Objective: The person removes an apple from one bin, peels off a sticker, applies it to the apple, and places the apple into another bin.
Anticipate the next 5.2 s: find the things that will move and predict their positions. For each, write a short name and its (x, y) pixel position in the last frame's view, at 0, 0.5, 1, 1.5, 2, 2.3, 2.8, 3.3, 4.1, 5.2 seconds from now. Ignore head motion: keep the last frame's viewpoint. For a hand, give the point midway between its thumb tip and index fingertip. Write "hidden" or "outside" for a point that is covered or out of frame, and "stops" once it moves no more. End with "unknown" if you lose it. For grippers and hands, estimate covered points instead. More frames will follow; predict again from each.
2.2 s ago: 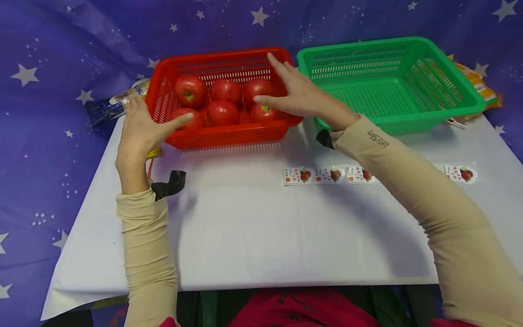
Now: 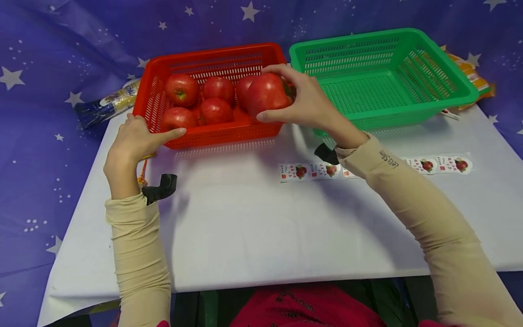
red apple: (267, 96) (279, 151) (282, 188) (290, 194) (297, 201) (297, 201) (297, 201) (297, 201) (297, 201) (295, 168)
white sticker with apple picture: (294, 172) (294, 172) (294, 172) (294, 172) (294, 172) (298, 169) (305, 166) (308, 161) (315, 154) (324, 149)
strip of apple stickers: (351, 169) (351, 169) (351, 169) (351, 169) (381, 167) (382, 164) (380, 160) (381, 157) (367, 150) (353, 153)
left hand: (166, 134) (166, 133) (210, 125) (289, 192) (302, 156) (306, 173) (314, 152) (312, 168) (282, 149) (306, 157)
right hand: (259, 93) (268, 152) (274, 186) (305, 164) (317, 173) (319, 173) (316, 156) (311, 164) (319, 154) (312, 144)

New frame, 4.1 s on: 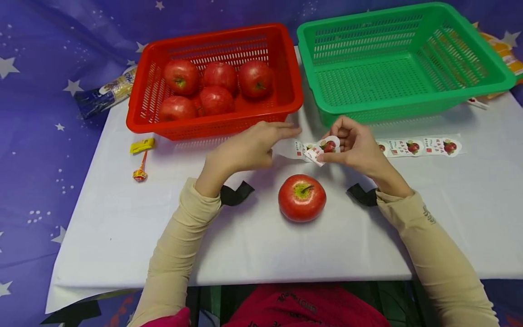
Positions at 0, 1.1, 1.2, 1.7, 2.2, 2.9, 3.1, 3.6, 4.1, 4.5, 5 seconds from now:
red apple: (302, 198) (300, 164) (300, 165) (300, 167) (299, 166) (298, 169) (299, 171) (297, 173) (296, 175) (296, 175) (307, 195)
white sticker with apple picture: (322, 150) (332, 145) (330, 148) (318, 161) (313, 163) (305, 168) (304, 171) (302, 178) (300, 180) (300, 180) (310, 210)
strip of apple stickers: (381, 148) (365, 150) stops
left hand: (286, 144) (313, 153) (312, 158) (309, 159) (310, 167) (309, 166) (308, 168) (306, 174) stops
right hand: (327, 150) (319, 139) (317, 144) (308, 158) (303, 159) (307, 151) (296, 159) (304, 155) (304, 158) (302, 169) (304, 191)

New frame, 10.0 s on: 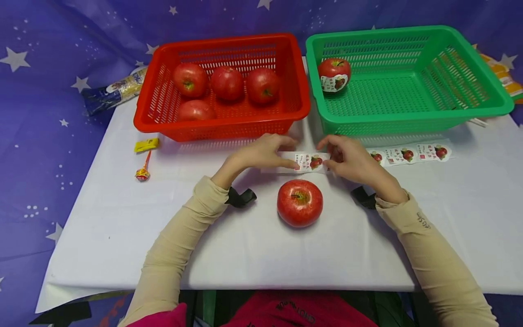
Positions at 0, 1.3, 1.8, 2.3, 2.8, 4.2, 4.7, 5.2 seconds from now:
red apple: (300, 203) (300, 203) (300, 203) (306, 187) (302, 178) stops
white sticker with apple picture: (309, 163) (326, 141) (337, 162) (342, 164) (324, 178) (332, 168) (335, 167) (327, 155)
strip of apple stickers: (369, 157) (340, 151) (353, 151) stops
left hand: (298, 160) (286, 149) (304, 149) (316, 192) (312, 169) (311, 173) stops
right hand: (323, 156) (334, 146) (336, 151) (335, 152) (317, 178) (340, 168) (338, 155) (323, 153)

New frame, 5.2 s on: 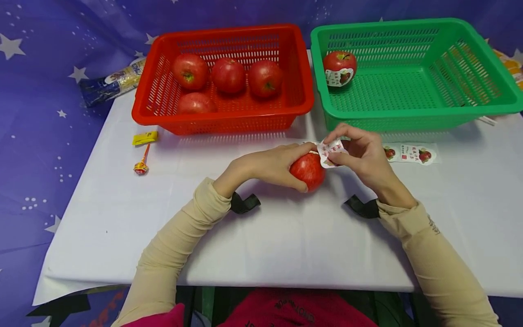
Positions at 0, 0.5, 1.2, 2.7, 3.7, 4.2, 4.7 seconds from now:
red apple: (306, 172) (306, 172) (309, 169) (305, 180) (301, 182) (384, 69) (390, 30)
white sticker with apple picture: (331, 153) (319, 167) (318, 169) (311, 185) (303, 203) (376, 100) (379, 46)
left hand: (313, 171) (312, 172) (320, 172) (317, 182) (341, 85) (335, 86) (337, 89)
right hand: (326, 151) (311, 157) (308, 158) (317, 177) (300, 185) (380, 76) (390, 29)

